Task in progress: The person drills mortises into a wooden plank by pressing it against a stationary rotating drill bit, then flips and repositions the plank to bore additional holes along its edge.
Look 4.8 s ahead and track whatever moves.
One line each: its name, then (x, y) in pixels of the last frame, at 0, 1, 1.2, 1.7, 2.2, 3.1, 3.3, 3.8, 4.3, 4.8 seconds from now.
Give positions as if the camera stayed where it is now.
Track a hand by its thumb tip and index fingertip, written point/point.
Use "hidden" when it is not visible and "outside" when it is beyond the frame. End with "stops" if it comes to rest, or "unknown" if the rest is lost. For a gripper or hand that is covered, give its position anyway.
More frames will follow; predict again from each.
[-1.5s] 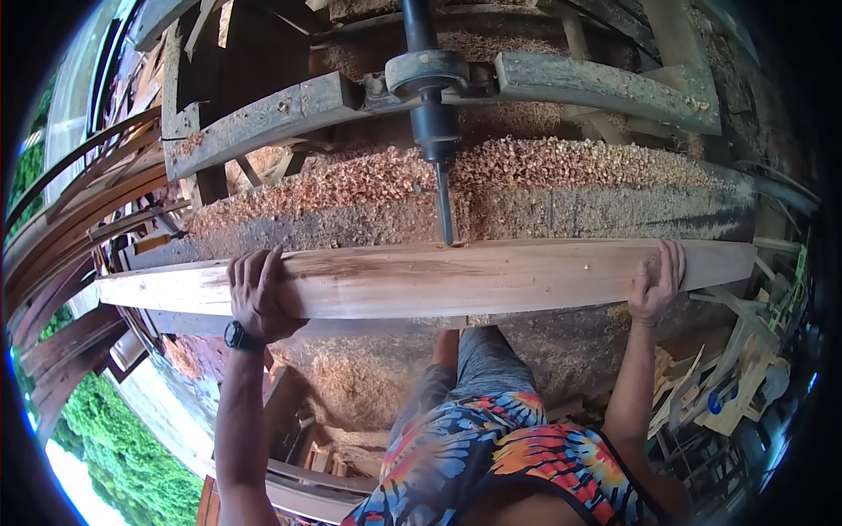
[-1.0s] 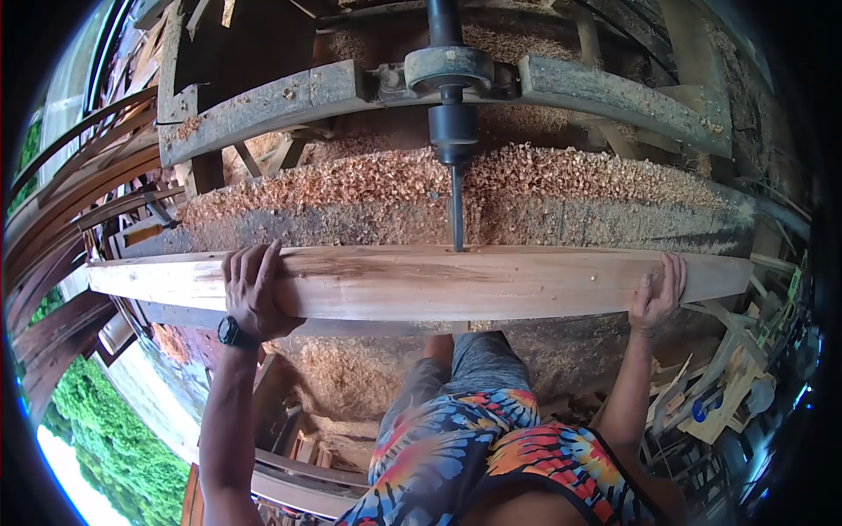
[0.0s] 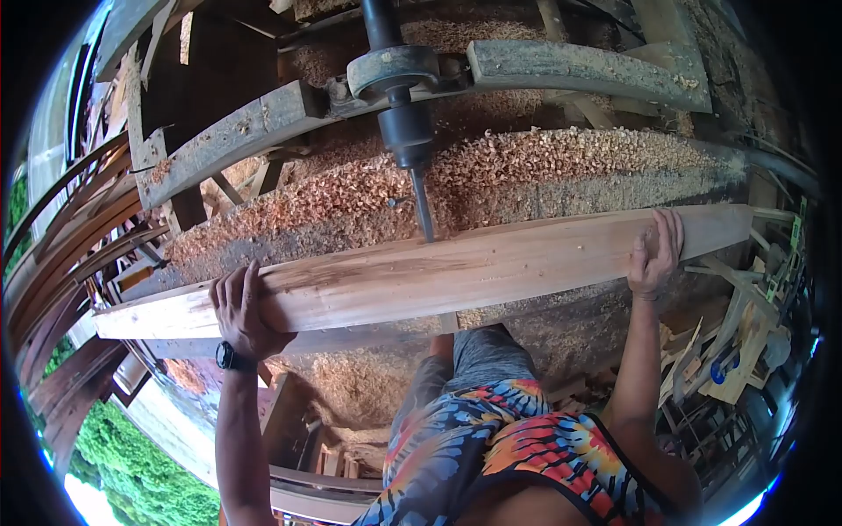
long wooden plank: (450, 275) (433, 265) (435, 258) (430, 243) (445, 240) (449, 267) (447, 244) (460, 283) (451, 241) (457, 264)
left hand: (287, 319)/(255, 259) (283, 308)/(249, 251) (282, 306)/(248, 247) (278, 298)/(243, 236) (285, 298)/(248, 239) (287, 315)/(255, 255) (281, 303)/(247, 239) (290, 320)/(261, 265) (282, 301)/(250, 236) (291, 312)/(257, 250)

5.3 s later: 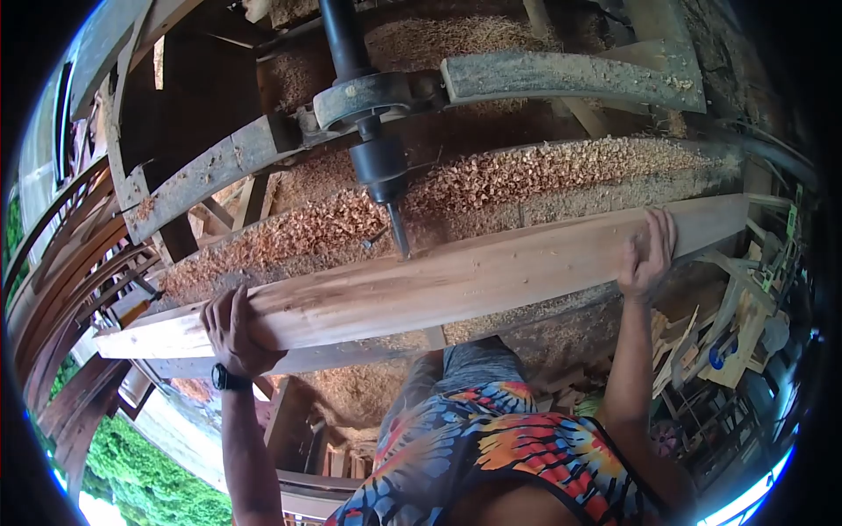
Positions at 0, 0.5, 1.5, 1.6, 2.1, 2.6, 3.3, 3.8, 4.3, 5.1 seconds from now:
long wooden plank: (441, 285) (434, 275) (431, 316) (430, 316) (417, 283) (435, 297) (431, 263) (431, 261) (428, 262) (445, 272)
left hand: (279, 338)/(243, 283) (271, 332)/(237, 277) (281, 348)/(251, 303) (280, 351)/(251, 303) (269, 335)/(232, 282) (275, 337)/(241, 289) (271, 324)/(235, 271) (268, 324)/(230, 269) (266, 323)/(228, 270) (282, 330)/(240, 273)
right hand: (629, 237)/(649, 209) (631, 220)/(650, 193) (624, 271)/(643, 245) (622, 276)/(640, 249) (628, 227)/(643, 199) (625, 246)/(643, 221) (633, 207)/(648, 181) (631, 200)/(647, 174) (628, 207)/(643, 178) (634, 221)/(651, 196)

